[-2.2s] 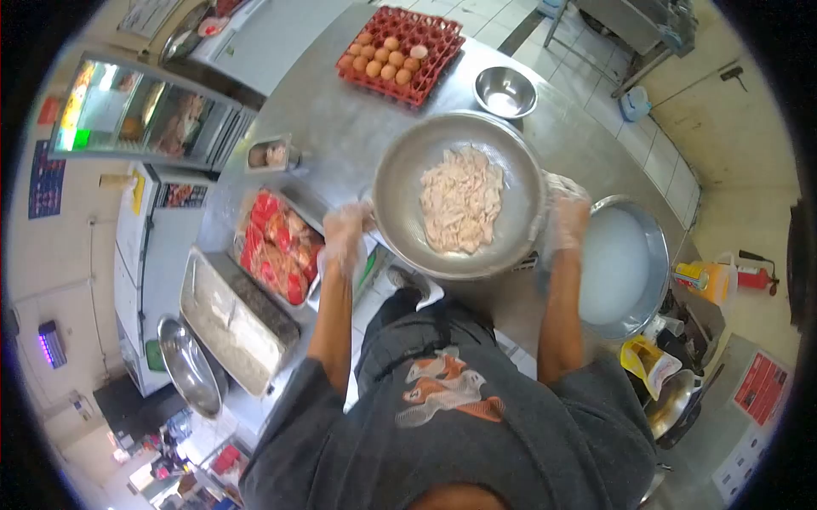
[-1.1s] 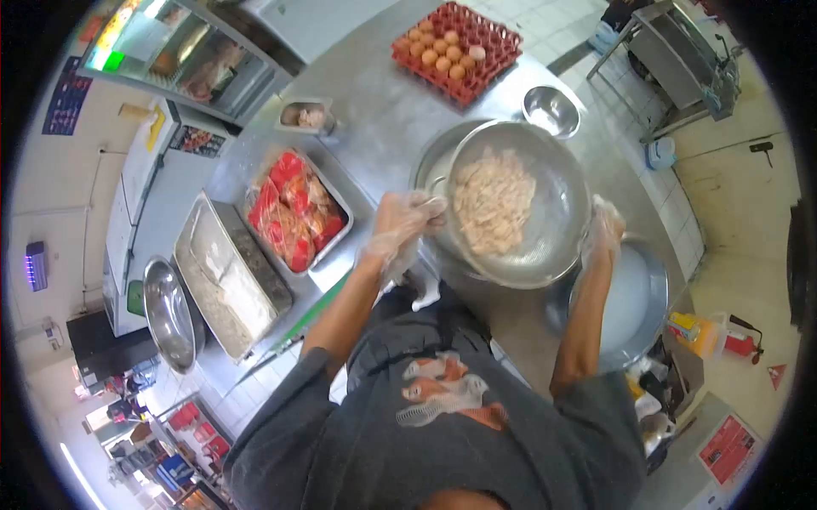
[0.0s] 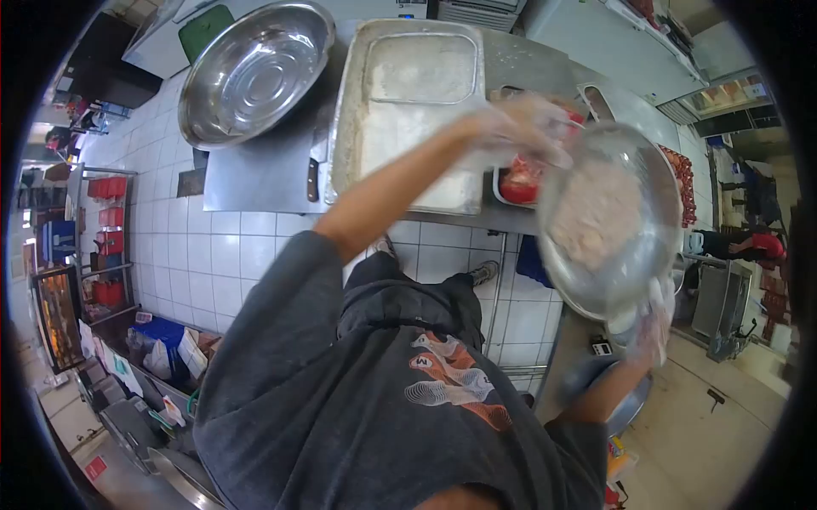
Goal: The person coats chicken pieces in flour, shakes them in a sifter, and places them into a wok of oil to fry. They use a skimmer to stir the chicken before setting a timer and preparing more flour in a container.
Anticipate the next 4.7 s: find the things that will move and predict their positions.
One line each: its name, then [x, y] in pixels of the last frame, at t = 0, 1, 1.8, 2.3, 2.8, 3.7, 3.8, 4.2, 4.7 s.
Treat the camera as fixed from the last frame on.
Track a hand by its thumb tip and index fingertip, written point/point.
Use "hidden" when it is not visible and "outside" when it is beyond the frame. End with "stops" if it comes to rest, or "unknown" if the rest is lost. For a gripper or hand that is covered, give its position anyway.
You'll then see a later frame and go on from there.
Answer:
round steel colander with two handles: [610, 222] [409, 86] [422, 86] [419, 105] [453, 85] [647, 297] [646, 295] [636, 288] [636, 288]
bunch of chicken pieces: [596, 213] [419, 125] [414, 152] stops
left hand: [566, 162]/[559, 149] [307, 112]/[303, 117] [307, 108]/[300, 111] [295, 108]/[296, 103] [351, 45]/[346, 30] [538, 142]/[525, 130] [536, 142]/[522, 129] [448, 122]/[424, 104] [389, 118]/[375, 117]
right hand: [655, 294]/[661, 281] [494, 121]/[506, 112] [494, 129]/[506, 122] [504, 132]/[516, 115] [535, 137]/[551, 137] [652, 340]/[653, 335] [652, 337]/[651, 334] [673, 303]/[686, 304] [439, 127]/[451, 126]

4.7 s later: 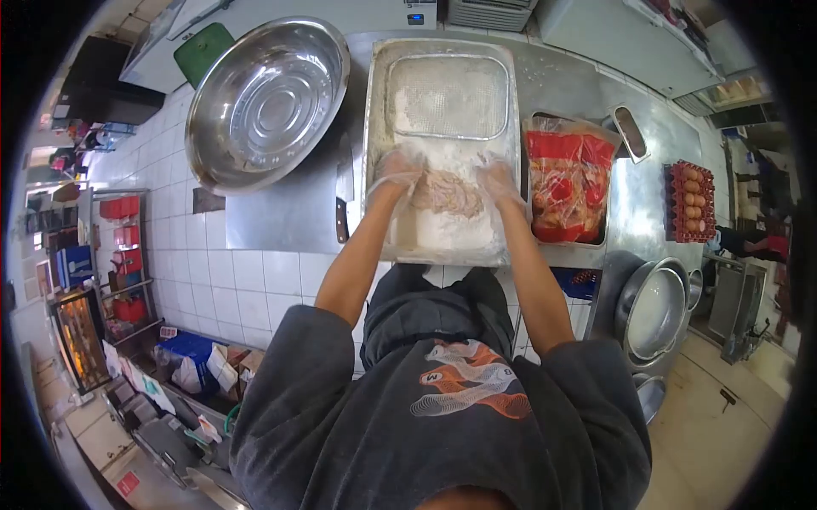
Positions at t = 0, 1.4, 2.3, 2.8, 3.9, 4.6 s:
bunch of chicken pieces: [448, 194] [442, 187] [443, 184] [442, 162] [439, 190] [439, 171]
left hand: [421, 157]/[404, 152] [451, 198]/[418, 167] [431, 179]/[408, 158] [440, 151]/[428, 146] [424, 187]/[414, 191] [421, 176]/[403, 166]
right hand: [474, 166]/[486, 161] [463, 179]/[474, 182] [461, 181]/[473, 180] [446, 161]/[453, 159] [446, 194]/[447, 198] [454, 164]/[472, 165]

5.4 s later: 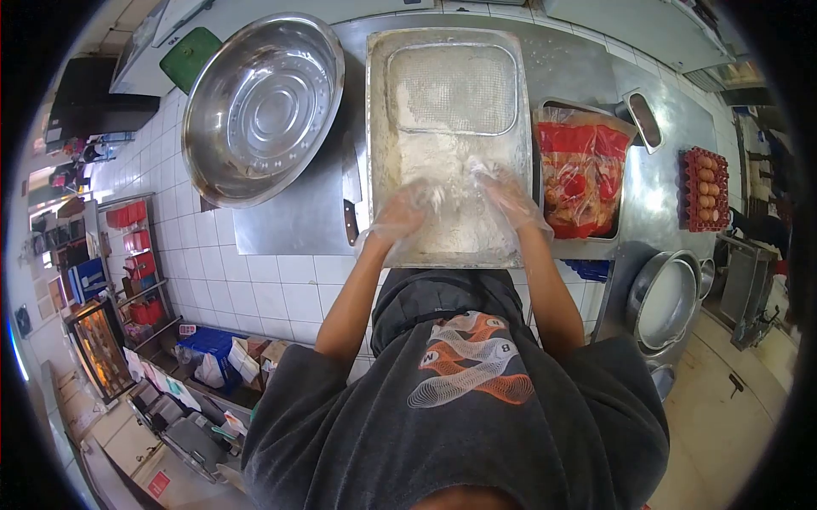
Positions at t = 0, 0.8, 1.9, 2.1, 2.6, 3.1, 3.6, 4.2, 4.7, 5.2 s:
bunch of chicken pieces: [453, 186] [457, 184] [452, 188] [460, 180] [453, 165] [449, 180] [443, 175] [452, 174] [452, 104] [446, 88]
left hand: [440, 204]/[427, 183] [428, 182]/[414, 181] [441, 196]/[412, 188] [448, 186]/[418, 167] [451, 161]/[429, 161] [409, 161]/[426, 152] [432, 185]/[415, 176] [447, 187]/[441, 163] [440, 98]/[417, 78] [456, 210]/[433, 175]
right hand: [475, 180]/[485, 166] [476, 185]/[478, 186] [473, 206]/[479, 208] [476, 189]/[483, 182] [457, 157]/[457, 162] [471, 157]/[452, 157] [464, 198]/[462, 188] [459, 184]/[462, 164] [482, 99]/[470, 97] [439, 160]/[466, 139]

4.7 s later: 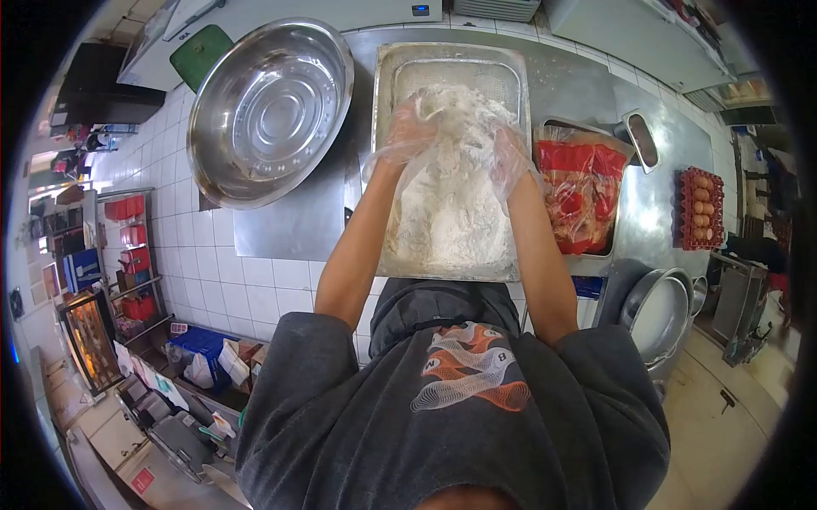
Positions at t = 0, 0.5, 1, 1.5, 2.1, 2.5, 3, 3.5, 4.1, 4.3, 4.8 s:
bunch of chicken pieces: [457, 120] [453, 104] [453, 104] [453, 104] [453, 104] [453, 104] [453, 104] [453, 104] [453, 104] [453, 104] [463, 101]
left hand: [446, 114]/[424, 92] [455, 223]/[433, 188] [447, 221]/[434, 204] [454, 167]/[421, 146] [456, 150]/[425, 128] [447, 198]/[428, 162] [446, 192]/[433, 181] [471, 120]/[449, 90] [450, 239]/[440, 211] [441, 229]/[434, 219] [459, 126]/[433, 103]
right hand: [487, 117]/[475, 114] [440, 174]/[468, 154] [453, 136]/[458, 131] [487, 193]/[491, 179] [435, 214]/[445, 180] [457, 183]/[465, 179] [500, 145]/[499, 142] [457, 193]/[468, 166] [472, 220]/[474, 212] [471, 193]/[471, 193] [503, 86]/[478, 80]

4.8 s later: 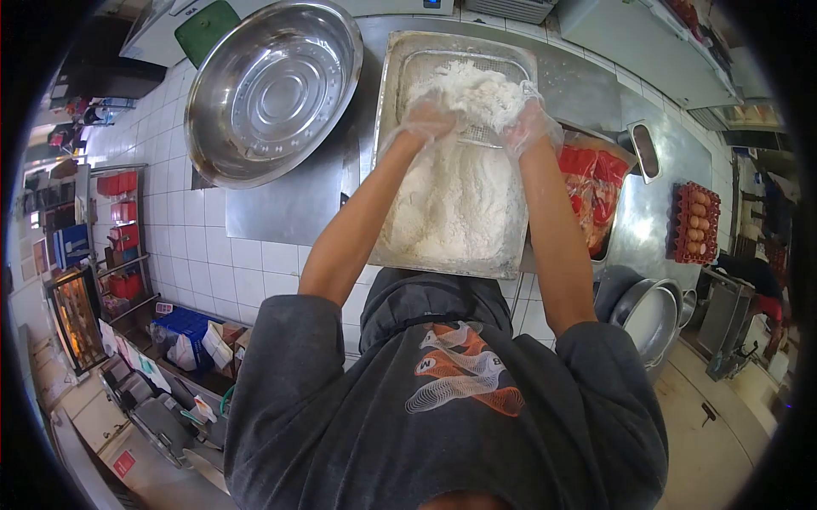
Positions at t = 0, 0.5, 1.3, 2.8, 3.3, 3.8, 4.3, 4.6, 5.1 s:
left hand: [467, 119]/[442, 94] [444, 235]/[428, 205] [457, 152]/[446, 157] [437, 201]/[428, 187] [429, 195]/[422, 199] [443, 195]/[442, 163] [438, 186]/[428, 174] [437, 160]/[425, 156] [445, 162]/[445, 159]
right hand: [515, 83]/[491, 75] [438, 188]/[461, 155] [468, 137]/[457, 146] [469, 199]/[470, 201] [477, 205]/[474, 206] [452, 193]/[456, 165] [468, 192]/[471, 183] [473, 171]/[478, 169] [459, 158]/[458, 164]

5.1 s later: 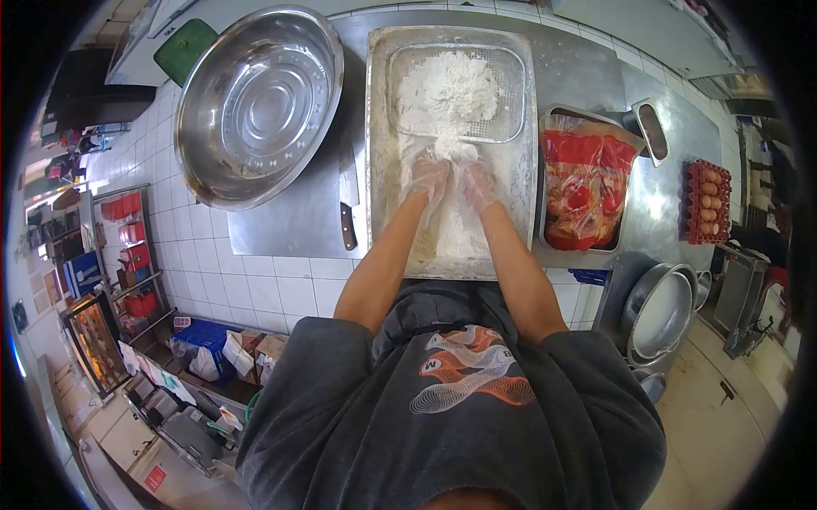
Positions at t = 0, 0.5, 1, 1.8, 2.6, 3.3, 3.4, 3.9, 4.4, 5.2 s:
bunch of chicken pieces: [454, 87] [454, 87] [454, 87] [454, 87] [454, 87] [454, 87] [454, 87] [454, 87] [449, 133] [452, 156]
rectangular wire mesh sifter: [457, 93] [457, 93] [457, 93] [457, 93] [457, 93] [457, 93] [457, 93] [459, 95] [456, 141] [451, 162]
left hand: [445, 159]/[445, 155] [434, 233]/[419, 203] [449, 230]/[429, 217] [446, 225]/[439, 218] [448, 195]/[439, 184] [436, 171]/[455, 180] [440, 150]/[459, 158] [474, 128]/[482, 128] [443, 168]/[438, 158] [397, 195]/[390, 187]
right hand: [458, 156]/[458, 161] [464, 229]/[475, 199] [455, 220]/[468, 202] [465, 219]/[474, 217] [473, 198]/[479, 188] [443, 182]/[437, 188] [453, 170]/[450, 168] [500, 156]/[505, 154] [517, 141]/[522, 127] [499, 198]/[499, 187]

